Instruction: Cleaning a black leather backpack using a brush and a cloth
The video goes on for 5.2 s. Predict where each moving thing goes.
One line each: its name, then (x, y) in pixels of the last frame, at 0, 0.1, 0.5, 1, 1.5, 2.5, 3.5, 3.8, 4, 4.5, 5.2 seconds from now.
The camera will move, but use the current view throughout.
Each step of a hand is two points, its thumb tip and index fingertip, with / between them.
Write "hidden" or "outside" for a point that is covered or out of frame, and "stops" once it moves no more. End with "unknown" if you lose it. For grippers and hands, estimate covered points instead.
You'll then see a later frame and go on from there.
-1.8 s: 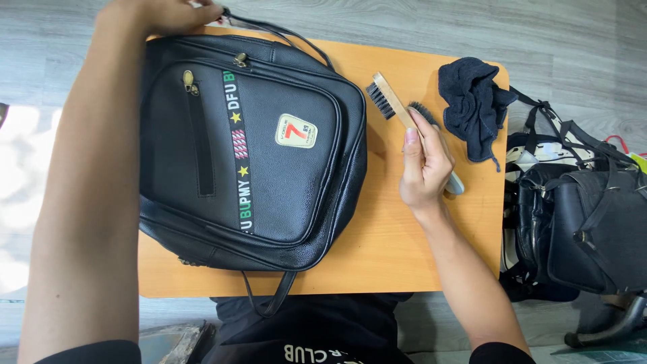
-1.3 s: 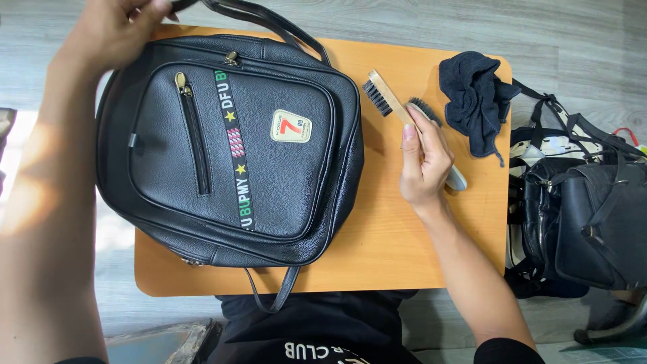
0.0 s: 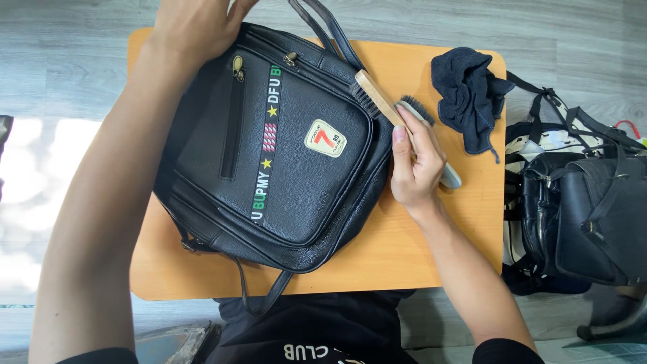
black leather backpack: hidden (268, 139) (266, 140) (254, 129) (251, 129) stops
wooden brush with dark bristles: (385, 105) (385, 106) (383, 105) (383, 105) (382, 148) (405, 123) (381, 167) (374, 185) (383, 169) (386, 165) (355, 167)
right hand: (401, 131)/(401, 108) (401, 131)/(401, 108) (398, 130)/(397, 107) (398, 128)/(402, 106) (398, 158)/(388, 129) (409, 142)/(410, 115) (393, 178)/(393, 176) (389, 191)/(395, 192) (395, 184)/(384, 162) (398, 186)/(386, 162) (369, 144)/(350, 149)

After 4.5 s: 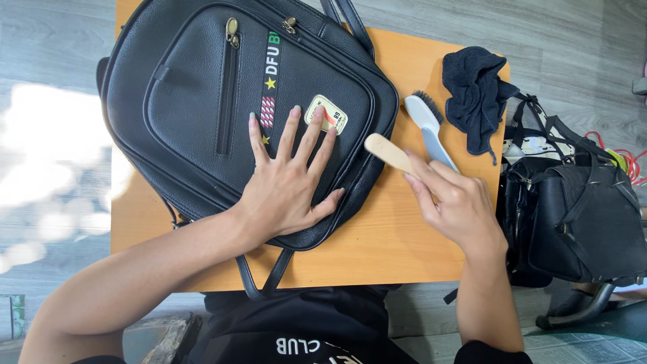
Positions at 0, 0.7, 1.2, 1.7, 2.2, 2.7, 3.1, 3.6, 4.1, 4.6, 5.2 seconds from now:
wooden brush with dark bristles: (401, 162) (375, 162) (375, 157) (395, 123) (393, 123) (391, 125) (405, 104) (402, 108) (406, 94) (412, 97) (398, 124)
left hand: (344, 193)/(336, 127) (332, 175)/(335, 130) stops
right hand: (411, 184)/(402, 159) (391, 139)/(372, 143) (386, 136)/(374, 138) (405, 102)/(399, 112) (399, 105)/(394, 112) (396, 102)/(397, 105) (411, 87)/(411, 93) (420, 80)/(411, 91) (423, 69)/(416, 77) (423, 108)/(420, 100) (386, 149)/(399, 111)

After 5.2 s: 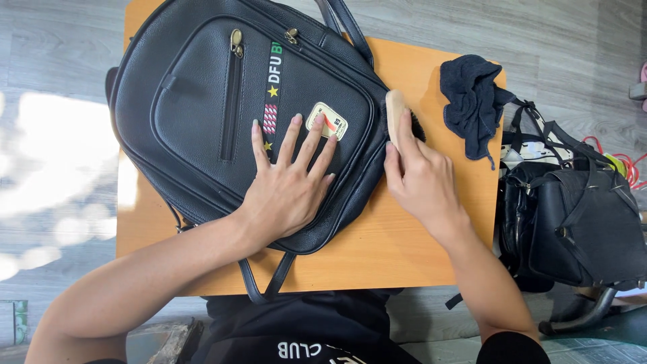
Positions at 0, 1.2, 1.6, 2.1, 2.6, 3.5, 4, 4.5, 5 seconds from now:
wooden brush with dark bristles: (397, 129) (382, 111) (396, 153) (365, 184) (350, 223) (383, 172) (374, 191) (388, 160) (390, 165)
right hand: (386, 153)/(398, 117) (379, 129)/(386, 94) (389, 175)/(398, 138) (360, 202)/(369, 163) (350, 241)/(356, 198) (380, 197)/(384, 157) (376, 214)/(376, 174) (381, 182)/(388, 147) (384, 187)/(389, 153)

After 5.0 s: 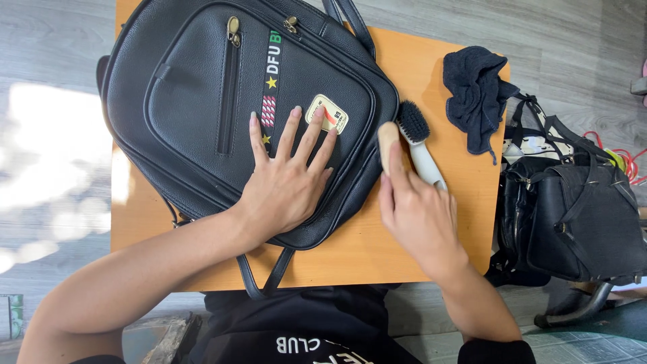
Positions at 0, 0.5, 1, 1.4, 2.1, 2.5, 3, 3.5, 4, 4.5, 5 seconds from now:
wooden brush with dark bristles: (391, 160) (388, 170) (383, 182) (384, 186) (342, 243) (353, 220) (350, 219) (349, 226) (358, 212) (317, 243) (347, 211)
right hand: (384, 183)/(391, 147) (380, 195)/(388, 160) (375, 205)/(383, 175) (374, 213)/(382, 180) (356, 263)/(341, 227) (362, 248)/(347, 213) (356, 247)/(350, 210) (359, 253)/(343, 217) (361, 244)/(354, 209) (346, 229)/(317, 224) (370, 197)/(345, 189)

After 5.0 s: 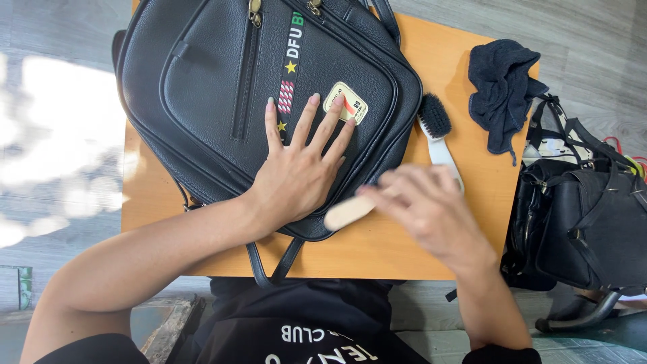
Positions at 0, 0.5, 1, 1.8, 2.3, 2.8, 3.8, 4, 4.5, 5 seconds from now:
black leather backpack: (283, 99) (283, 99) (284, 99) (286, 98) (286, 99) (284, 98) (300, 149) (296, 148) (298, 111) (302, 74)
wooden brush with dark bristles: (364, 205) (347, 219) (357, 212) (481, 101) (476, 112) (461, 115) (464, 141) (421, 163) (417, 153) (410, 162)
white and gray plastic brush: (439, 148) (439, 148) (439, 148) (439, 148) (441, 146) (445, 141) (447, 133) (448, 139) stops
left hand: (341, 164)/(353, 121) (342, 164)/(354, 119) (343, 163)/(356, 120) (362, 196)/(372, 134) (355, 197)/(345, 155) (352, 189)/(331, 184) (268, 121)/(207, 93) (245, 94)/(159, 40) (250, 39)/outside (276, 11)/outside
right hand: (388, 192)/(363, 183) (374, 209)/(350, 196) (387, 195)/(361, 189) (484, 118)/(485, 117) (424, 138)/(469, 138) (429, 138)/(459, 138) (439, 138)/(453, 124) (412, 165)/(438, 179) (408, 156)/(407, 140) (390, 166)/(399, 168)

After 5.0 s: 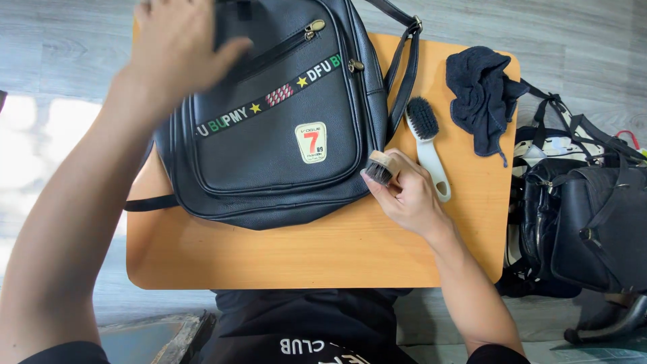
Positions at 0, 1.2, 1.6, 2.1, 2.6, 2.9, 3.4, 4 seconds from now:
wooden brush with dark bristles: (383, 170) (362, 178) (375, 171) (355, 185) (379, 168) (375, 170) (349, 188) (371, 179)
left hand: (248, 44)/(208, 9) (312, 198)/(319, 136) (308, 200)/(320, 135) (308, 202)/(320, 137) (308, 201)/(320, 137) (307, 202)/(321, 138) (299, 205)/(319, 137) (292, 208)/(320, 136)
right hand: (364, 175)/(374, 176) (381, 169)/(356, 171) (390, 166)/(371, 168) (371, 176)/(346, 181) (397, 156)/(374, 165) (396, 158)/(370, 171) (371, 179)/(342, 188) (396, 169)/(365, 180)

